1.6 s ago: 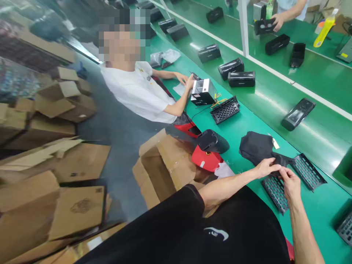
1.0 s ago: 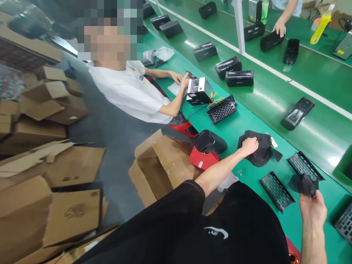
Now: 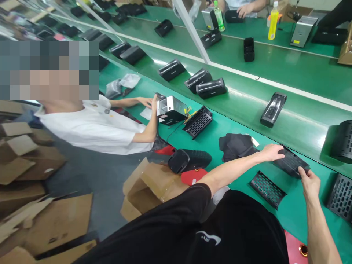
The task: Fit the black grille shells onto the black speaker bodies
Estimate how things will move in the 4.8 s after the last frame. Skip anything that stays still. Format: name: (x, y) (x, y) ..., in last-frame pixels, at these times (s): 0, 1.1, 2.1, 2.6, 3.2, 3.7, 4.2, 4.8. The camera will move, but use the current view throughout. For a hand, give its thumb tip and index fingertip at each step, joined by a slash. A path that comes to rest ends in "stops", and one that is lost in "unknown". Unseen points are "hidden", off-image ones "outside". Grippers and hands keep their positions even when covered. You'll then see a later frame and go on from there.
black perforated grille shell: (293, 161) (290, 179) (286, 179) (288, 179) (285, 178) (285, 172) (298, 167) (298, 167)
black mesh cloth piece: (290, 163) (290, 180) (286, 180) (287, 180) (285, 179) (285, 172) (298, 167) (298, 167)
left hand: (284, 158)/(282, 155) (277, 162)/(274, 157) (273, 163)/(274, 156) (272, 162)/(274, 155) (272, 163)/(273, 154) (274, 159)/(276, 152) (241, 147)/(242, 147) (243, 152)/(244, 150)

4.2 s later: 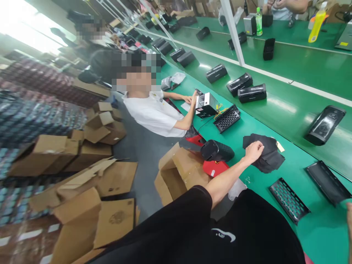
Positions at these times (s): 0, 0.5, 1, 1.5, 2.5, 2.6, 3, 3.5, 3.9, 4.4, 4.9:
black perforated grille shell: (289, 200) (289, 200) (289, 200) (289, 200) (303, 200) (306, 202) (315, 214) (315, 213) (313, 212) (312, 210) (313, 208)
black mesh cloth piece: hidden (272, 158) (283, 164) (287, 172) (302, 199) (306, 201) (314, 212) (314, 211) (313, 210) (312, 209) (312, 206)
left hand: (264, 148)/(265, 148) (264, 153)/(266, 151) (285, 162)/(282, 160) (283, 160)/(281, 163) (290, 178)/(291, 172) (291, 179)/(294, 171) (297, 186)/(301, 176) (297, 187)/(302, 176) (293, 184)/(300, 175) stops
right hand: (340, 197)/(348, 205) (281, 162)/(282, 164) (286, 164)/(286, 167) (297, 174)/(296, 177) (323, 211)/(326, 210) (327, 216)/(333, 214) (343, 228)/(345, 227) (341, 225)/(343, 225) (337, 223)/(341, 223) stops

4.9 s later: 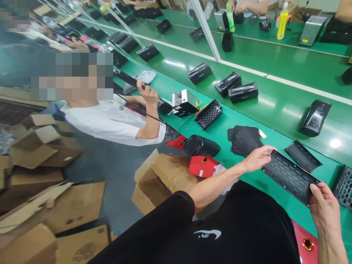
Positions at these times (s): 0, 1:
left hand: (273, 161)/(278, 152) (274, 151)/(277, 147)

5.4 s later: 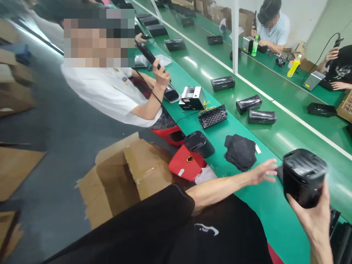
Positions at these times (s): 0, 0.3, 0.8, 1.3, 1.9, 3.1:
black perforated grille shell: (281, 174) (281, 174) (281, 174) (281, 174) (281, 174) (273, 164)
black perforated grille shell: hidden hidden hidden (278, 200) (280, 193) (319, 160)
black speaker body: (304, 178) (287, 185) (292, 194) (276, 200) (279, 193) (318, 161)
black mesh cloth piece: hidden hidden hidden (290, 180) (290, 180) (272, 169)
left hand: (279, 168)/(283, 163) (279, 186)/(285, 159) (274, 178)/(279, 158) (273, 176)/(268, 170) (269, 180)/(271, 164) (271, 165)/(274, 168)
right hand: (288, 192)/(313, 174) (291, 204)/(307, 181) (297, 213)/(311, 200) (291, 209)/(291, 205) (286, 211)/(286, 205) (266, 179)/(281, 171)

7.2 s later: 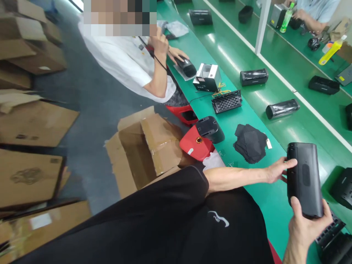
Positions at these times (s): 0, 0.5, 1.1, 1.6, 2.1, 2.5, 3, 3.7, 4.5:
black perforated grille shell: hidden hidden hidden hidden (295, 203) (293, 193) (341, 152) (348, 162) (348, 162)
black speaker body: (304, 180) hidden (333, 208) (344, 212) (297, 198) (290, 192) (338, 153) (346, 163) (346, 163)
black perforated grille shell: (330, 231) (330, 231) (330, 231) (330, 231) (330, 231) (330, 231) (330, 231) (314, 209) (280, 173)

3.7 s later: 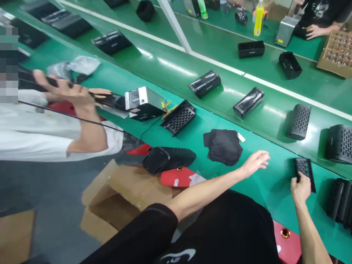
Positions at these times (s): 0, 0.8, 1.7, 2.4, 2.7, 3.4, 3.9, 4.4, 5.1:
black perforated grille shell: (304, 174) (265, 157) (262, 183) stops
black perforated grille shell: hidden (290, 173) (276, 158) (276, 158) (276, 158) (276, 158) (276, 158) (270, 161) (275, 169)
black mesh cloth piece: hidden hidden (232, 150) (234, 150) (252, 146) (275, 162) (274, 160) (271, 161) (275, 169)
left hand: (269, 153)/(269, 155) (253, 152)/(255, 145) (221, 156)/(224, 157) (232, 151)/(232, 159) (227, 150)/(226, 158) (260, 157)/(263, 156) (265, 155)/(261, 158) (262, 150)/(260, 149) (261, 154)/(257, 153)
right hand: (294, 175)/(295, 171) (299, 179)/(300, 177) (237, 151)/(239, 153) (235, 155)/(240, 156) (258, 148)/(262, 147) (282, 164)/(285, 160) (282, 161)/(284, 164) (284, 160)/(286, 162) (291, 170)/(295, 170)

